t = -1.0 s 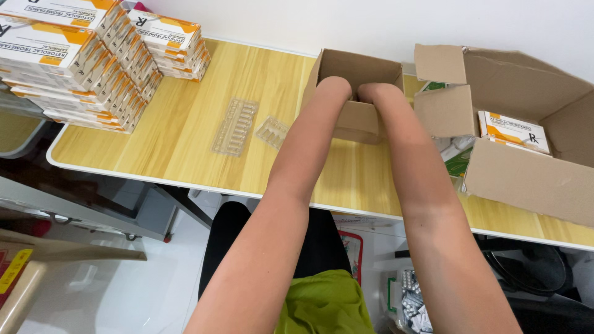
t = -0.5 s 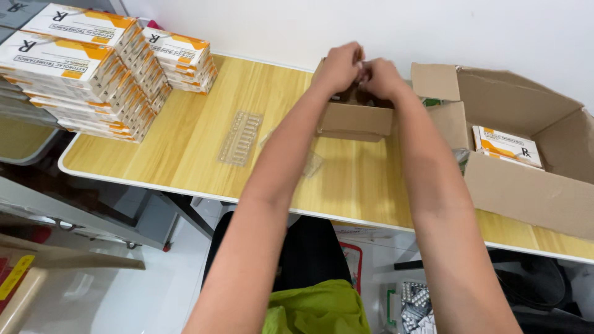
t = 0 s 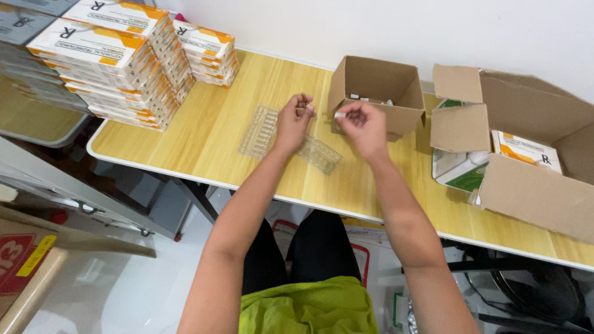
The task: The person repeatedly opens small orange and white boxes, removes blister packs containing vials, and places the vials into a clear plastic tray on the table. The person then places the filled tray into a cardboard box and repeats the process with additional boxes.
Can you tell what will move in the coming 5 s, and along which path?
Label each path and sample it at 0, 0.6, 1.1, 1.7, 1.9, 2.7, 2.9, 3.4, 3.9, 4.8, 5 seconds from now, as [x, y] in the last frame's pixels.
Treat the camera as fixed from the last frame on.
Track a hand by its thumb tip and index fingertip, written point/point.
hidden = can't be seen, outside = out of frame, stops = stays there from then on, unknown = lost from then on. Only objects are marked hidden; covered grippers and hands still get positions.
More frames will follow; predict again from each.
clear plastic vial tray: [314, 151] [314, 151] [314, 151] [316, 147] [315, 148] [324, 148] [323, 147] [330, 140] stops
small amber vial with white label: [303, 110] [303, 104] [287, 124] [288, 129] [289, 129] [301, 131] [303, 133] [303, 135] [305, 136] [306, 134] [305, 129]
small amber vial with white label: [338, 116] [319, 133] [314, 140] [319, 139] [318, 139] [319, 130] [320, 128] [308, 137] [310, 137] [310, 136] [312, 132]
left hand: [313, 107]/[311, 100] [304, 109]/[301, 100] [280, 129]/[284, 121] [280, 132]/[282, 132] [285, 132]/[283, 131] [299, 138]/[295, 139] [314, 150]/[301, 130] [310, 148]/[302, 136] [310, 148]/[303, 136] [309, 147]/[303, 136] [311, 133]/[302, 121]
right hand: [338, 117]/[340, 110] [322, 132]/[320, 130] [314, 143]/[309, 142] [317, 141]/[313, 140] [316, 142]/[312, 140] [321, 131]/[320, 127] [324, 129]/[324, 123] [313, 141]/[309, 135] [315, 141]/[311, 137] [314, 132]/[314, 130] [370, 97]/[368, 96]

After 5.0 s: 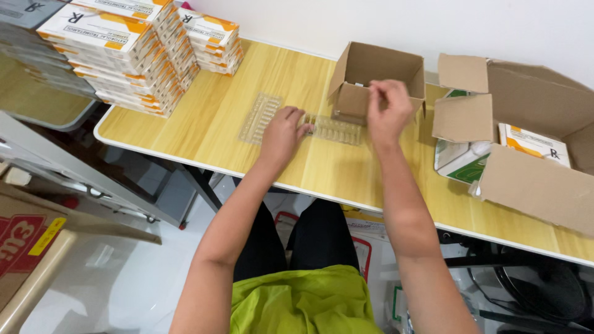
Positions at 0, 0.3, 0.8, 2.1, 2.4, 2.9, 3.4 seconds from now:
clear plastic vial tray: [332, 131] [348, 132] [348, 132] [348, 132] [335, 146] [333, 149] [333, 144]
small amber vial with white label: hidden hidden hidden [331, 131] [322, 134] [316, 139] [318, 134]
left hand: [312, 126]/[303, 113] [366, 71]/[363, 66] [358, 94]/[357, 95] [316, 101]/[318, 98] [323, 106]/[324, 104] [326, 105]/[326, 103] [327, 111]/[325, 103]
right hand: [371, 90]/[369, 89] [389, 83]/[390, 87] [379, 100]/[381, 101] [337, 126]/[333, 123] [333, 127]/[324, 126] [328, 136]/[318, 137] [335, 120]/[330, 117]

